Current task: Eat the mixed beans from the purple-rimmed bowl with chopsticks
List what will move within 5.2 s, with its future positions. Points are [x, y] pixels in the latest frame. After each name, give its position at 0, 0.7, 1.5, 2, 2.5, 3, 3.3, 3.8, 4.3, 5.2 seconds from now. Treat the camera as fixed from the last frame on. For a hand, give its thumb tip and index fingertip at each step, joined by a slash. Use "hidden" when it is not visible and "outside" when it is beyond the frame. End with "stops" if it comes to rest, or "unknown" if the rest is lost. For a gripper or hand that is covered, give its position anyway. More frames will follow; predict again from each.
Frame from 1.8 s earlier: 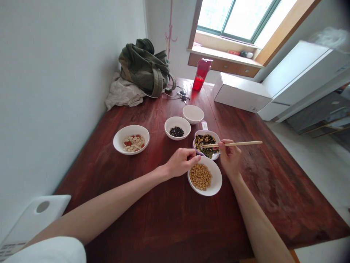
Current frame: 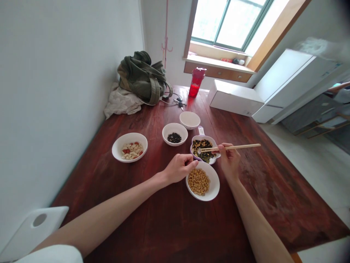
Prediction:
pair of wooden chopsticks: [230, 148] [232, 145] [221, 146] [221, 146] [221, 147] [221, 147] [226, 145] [230, 144] [227, 145] [229, 146]
right hand: [220, 146]/[219, 147] [223, 142]/[221, 143] [213, 146]/[210, 146] [215, 145]/[212, 145] [216, 145]/[213, 145] [216, 145]/[213, 146] [221, 143]/[217, 145] [228, 142]/[222, 144] [219, 143]/[215, 144] [224, 143]/[219, 146]

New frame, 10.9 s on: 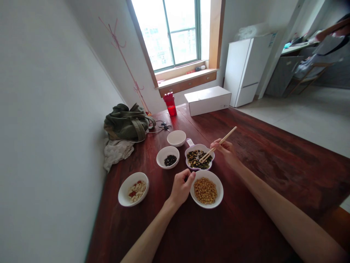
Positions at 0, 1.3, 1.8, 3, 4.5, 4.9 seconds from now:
pair of wooden chopsticks: [218, 145] [214, 148] [214, 149] [215, 149] [214, 148] [213, 151]
right hand: [214, 144]/[213, 146] [207, 150]/[207, 152] [207, 151]/[207, 153] [211, 149]/[209, 152] [207, 150]/[207, 152] [206, 153]/[206, 156]

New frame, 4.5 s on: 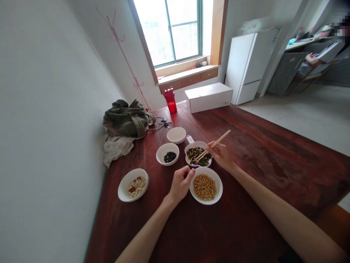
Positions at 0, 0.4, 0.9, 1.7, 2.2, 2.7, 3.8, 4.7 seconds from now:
pair of wooden chopsticks: [213, 145] [212, 148] [213, 147] [213, 148] [214, 146] [219, 141] [213, 153] [211, 155]
white bowl of yellow soybeans: [206, 186] [206, 186] [206, 186] [206, 186] [206, 186] [214, 195] [214, 203] [211, 201]
left hand: [195, 169]/[188, 180] [195, 169]/[188, 180] [195, 169]/[188, 180] [195, 169]/[188, 179] [195, 169]/[188, 179] [203, 185]/[191, 188] [204, 188]/[191, 193] [202, 185]/[192, 192]
right hand: [206, 147]/[206, 149] [205, 150]/[205, 153] [205, 150]/[205, 153] [208, 149]/[207, 152] [209, 147]/[208, 150] [214, 141]/[214, 144] [206, 159]/[208, 163] [204, 162]/[205, 167]

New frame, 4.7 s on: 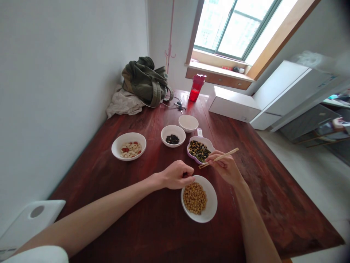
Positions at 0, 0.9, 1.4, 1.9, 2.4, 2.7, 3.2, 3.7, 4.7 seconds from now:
pair of wooden chopsticks: [219, 158] [218, 156] [239, 155] [240, 151] [237, 149] [228, 150] [225, 151] stops
white bowl of yellow soybeans: [199, 199] [199, 199] [198, 195] [196, 187] stops
left hand: [195, 180]/[182, 180] [194, 177]/[183, 178] [194, 177]/[182, 178] [193, 169]/[182, 172] stops
right hand: [209, 161]/[206, 165] [207, 159]/[209, 167] [231, 157]/[226, 161] [236, 150]/[233, 154] [227, 146]/[224, 149] [220, 147]/[216, 150] [216, 149]/[214, 151] [216, 149]/[214, 151] [214, 152]/[213, 155]

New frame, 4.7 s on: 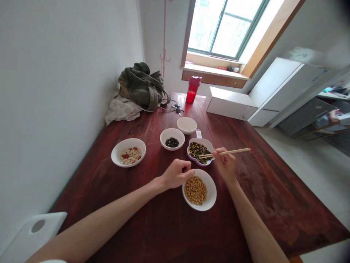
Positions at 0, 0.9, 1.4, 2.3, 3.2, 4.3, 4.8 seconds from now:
right hand: [214, 152]/[214, 156] [223, 154]/[220, 159] [219, 148]/[216, 149] [212, 151]/[210, 153] [213, 152]/[211, 154] [211, 153]/[209, 157] [210, 154]/[208, 156]

